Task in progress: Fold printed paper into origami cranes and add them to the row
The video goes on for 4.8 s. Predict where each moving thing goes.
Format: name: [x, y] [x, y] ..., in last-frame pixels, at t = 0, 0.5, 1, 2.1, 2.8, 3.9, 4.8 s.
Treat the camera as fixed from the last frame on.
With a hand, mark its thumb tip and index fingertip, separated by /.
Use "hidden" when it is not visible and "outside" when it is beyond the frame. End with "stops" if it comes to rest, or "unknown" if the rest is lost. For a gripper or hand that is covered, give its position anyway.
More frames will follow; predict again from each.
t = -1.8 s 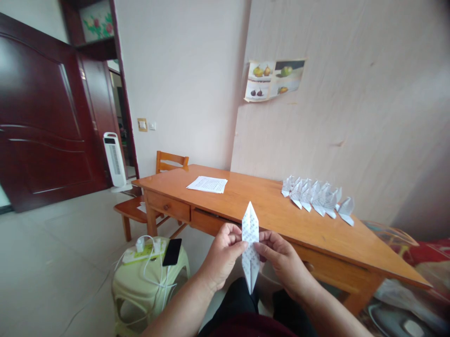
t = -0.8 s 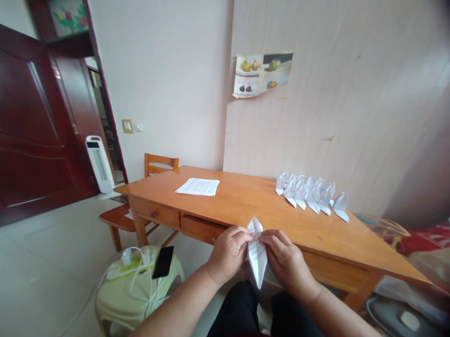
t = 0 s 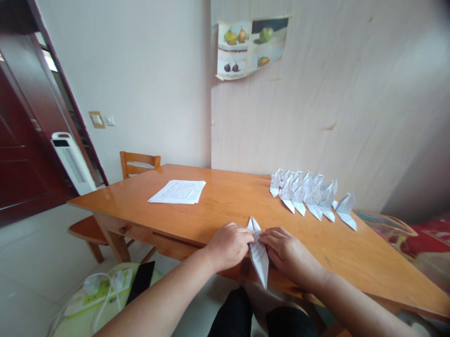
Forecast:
left hand: [247, 245]/[256, 248] [258, 247]/[260, 243] [256, 249]/[259, 245] [247, 246]/[256, 238] [255, 240]/[256, 241] [252, 237]/[252, 239] [250, 238]/[249, 235]
right hand: [267, 246]/[257, 247] [267, 239]/[257, 240] [260, 231]/[258, 235] [268, 247]/[260, 241] [267, 250]/[259, 243] [264, 236]/[267, 246] [263, 235]/[266, 242]

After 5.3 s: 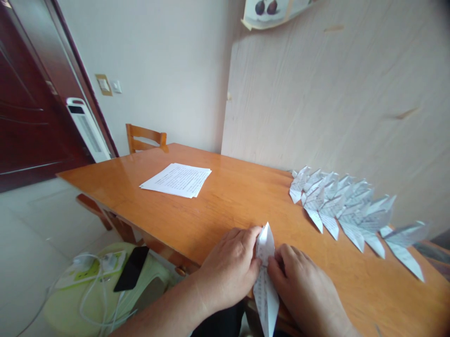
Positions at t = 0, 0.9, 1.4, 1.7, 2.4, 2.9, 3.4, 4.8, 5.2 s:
left hand: [258, 260]/[266, 232] [262, 275]/[268, 274] [260, 276]/[267, 273] [259, 273]/[265, 274] [265, 274]/[271, 275] [266, 275]/[270, 274] [265, 273]/[270, 274] [264, 281]/[262, 278] [266, 283]/[263, 275]
right hand: [276, 260]/[279, 270] [275, 259]/[279, 270] [277, 258]/[280, 267] [282, 266]/[277, 273] [287, 288]/[272, 282] [278, 302]/[271, 308] [288, 285]/[273, 280] [265, 260]/[264, 271] [265, 256]/[256, 252]

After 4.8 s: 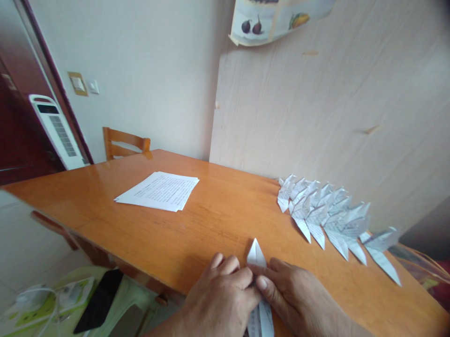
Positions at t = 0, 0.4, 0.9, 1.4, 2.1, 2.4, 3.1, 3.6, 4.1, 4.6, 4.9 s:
partly folded printed paper crane: [259, 295] [259, 298] [260, 291] [260, 303] [260, 302] [257, 315] outside outside outside hidden hidden
left hand: [258, 305]/[255, 302] [259, 308]/[256, 299] [258, 305]/[259, 300] [261, 300]/[263, 301] [249, 299]/[268, 295] [247, 303]/[268, 297] outside/[271, 327] outside outside unknown
right hand: [258, 283]/[257, 293] [257, 276]/[248, 270] [263, 247]/[255, 243] [276, 293]/[261, 274] [299, 291]/[285, 271] outside outside outside outside unknown

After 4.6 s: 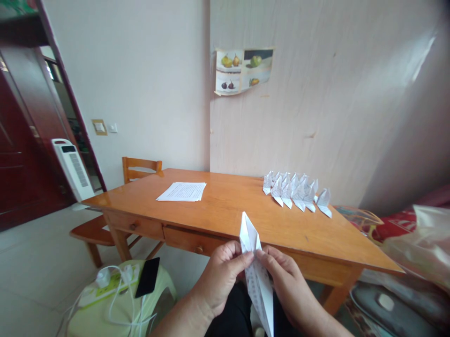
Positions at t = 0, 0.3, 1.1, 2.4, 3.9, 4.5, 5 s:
partly folded printed paper crane: [257, 270] [256, 276] [254, 245] [255, 224] [250, 218] stops
left hand: [254, 251]/[258, 255] [251, 258]/[255, 259] [243, 244]/[241, 240] [250, 214]/[252, 215] [243, 222]/[242, 227] [248, 222]/[244, 227] [246, 224]/[244, 220]
right hand: [259, 251]/[258, 269] [258, 258]/[253, 272] [248, 258]/[244, 252] [264, 219]/[257, 216] [255, 224]/[258, 231] stops

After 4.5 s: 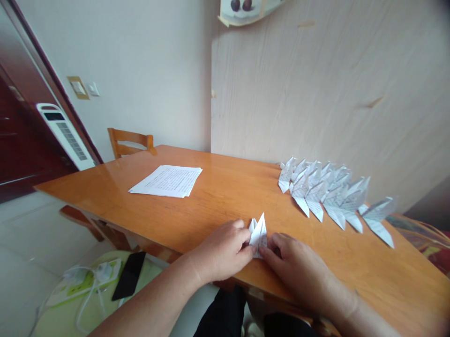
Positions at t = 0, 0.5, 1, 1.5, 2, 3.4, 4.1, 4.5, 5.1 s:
partly folded printed paper crane: [258, 238] [257, 238] [256, 239] [255, 240] [254, 240] [256, 242] outside outside hidden
left hand: [253, 247]/[246, 254] [250, 249]/[248, 242] [250, 249]/[259, 242] [251, 249]/[256, 249] [251, 251]/[253, 241] [258, 255]/[250, 256] outside unknown
right hand: [264, 247]/[272, 260] [264, 249]/[271, 256] [265, 252]/[269, 253] [264, 252]/[260, 249] [263, 253]/[261, 255] [261, 291]/[258, 255] outside outside unknown

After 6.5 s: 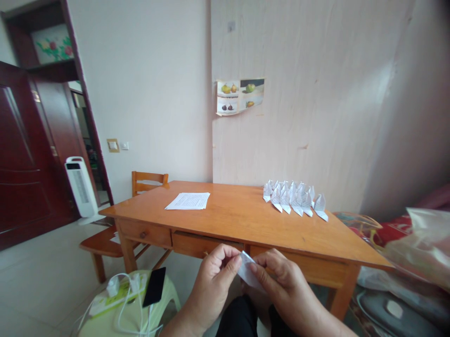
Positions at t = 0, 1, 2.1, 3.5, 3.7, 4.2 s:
partly folded printed paper crane: [248, 271] [240, 244] [244, 242] [240, 254] [239, 258] [239, 263]
left hand: [241, 258]/[242, 261] [228, 245]/[227, 249] [242, 256]/[242, 256] [237, 264]/[235, 270] [233, 269]/[231, 277] [230, 273]/[231, 276]
right hand: [253, 264]/[253, 279] [242, 265]/[237, 264] [250, 249]/[250, 261] [241, 267]/[242, 284] [236, 276]/[236, 290] [233, 288]/[234, 300]

